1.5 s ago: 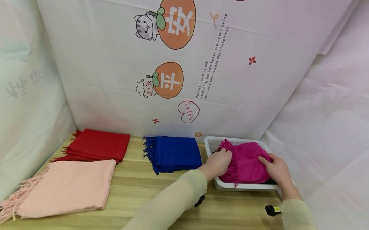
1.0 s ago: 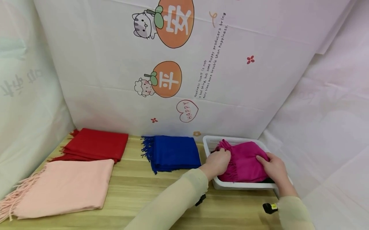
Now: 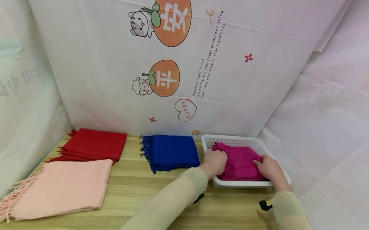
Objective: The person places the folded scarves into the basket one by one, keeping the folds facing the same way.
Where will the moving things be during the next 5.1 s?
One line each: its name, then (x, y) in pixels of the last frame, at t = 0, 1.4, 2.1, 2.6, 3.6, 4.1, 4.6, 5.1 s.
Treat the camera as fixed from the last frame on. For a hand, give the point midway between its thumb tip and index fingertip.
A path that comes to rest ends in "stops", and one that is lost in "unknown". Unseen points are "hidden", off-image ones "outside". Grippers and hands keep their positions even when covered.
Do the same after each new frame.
left hand: (225, 164) (224, 162) (221, 161) (215, 159) (198, 151) (189, 147) (184, 148) (177, 145)
right hand: (261, 159) (261, 164) (264, 155) (265, 152) (242, 151) (231, 151) (220, 154) (211, 157)

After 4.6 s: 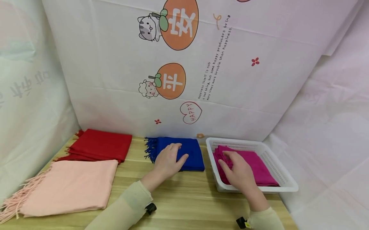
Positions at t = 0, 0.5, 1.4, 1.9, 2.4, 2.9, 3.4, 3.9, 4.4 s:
left hand: (188, 150) (182, 147) (158, 144) (149, 144) (142, 144) (134, 145) (126, 146) (115, 149) (103, 151)
right hand: (225, 158) (215, 160) (194, 169) (184, 171) (175, 172) (165, 176) (155, 179) (148, 183) (140, 184)

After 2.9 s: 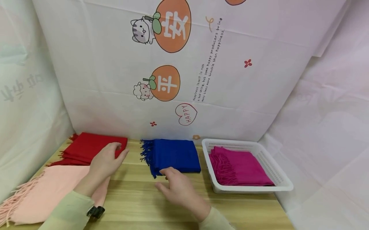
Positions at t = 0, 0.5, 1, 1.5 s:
left hand: (129, 147) (121, 149) (110, 152) (98, 154)
right hand: (161, 178) (151, 181) (143, 185) (135, 187)

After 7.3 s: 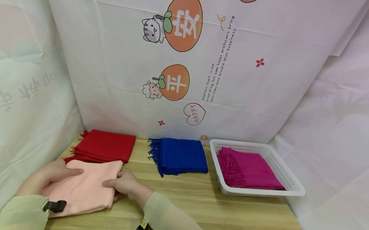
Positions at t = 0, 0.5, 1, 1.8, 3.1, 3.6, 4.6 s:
light pink folded scarf: (82, 188) (84, 188) (88, 188) (96, 187) (112, 186) (114, 185) (121, 183)
right hand: (108, 184) (111, 186) (114, 186) (122, 183) (135, 179) (137, 178) (144, 176)

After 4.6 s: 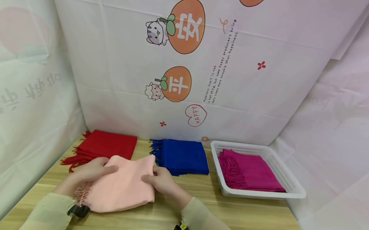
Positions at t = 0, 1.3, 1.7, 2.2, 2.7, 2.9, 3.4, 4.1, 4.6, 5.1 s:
light pink folded scarf: (122, 183) (129, 184) (132, 184) (139, 183) (147, 181) (149, 180) (154, 179) (163, 179) (169, 177) (175, 175)
left hand: (119, 167) (125, 168) (128, 167) (134, 165) (140, 163) (143, 163) (149, 163) (157, 161) (163, 159) (166, 159)
right hand: (146, 176) (153, 176) (155, 176) (161, 175) (169, 173) (172, 172) (177, 173) (185, 172) (191, 170) (196, 168)

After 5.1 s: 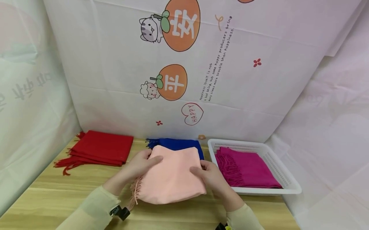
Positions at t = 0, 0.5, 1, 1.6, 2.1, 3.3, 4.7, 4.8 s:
light pink folded scarf: (172, 174) (177, 173) (184, 171) (193, 170) (201, 169) (213, 168) (223, 167) (224, 167)
left hand: (163, 159) (169, 158) (174, 155) (182, 154) (189, 153) (200, 153) (210, 153) (211, 154)
right hand: (194, 167) (199, 165) (206, 162) (213, 161) (222, 160) (232, 157) (242, 157) (242, 156)

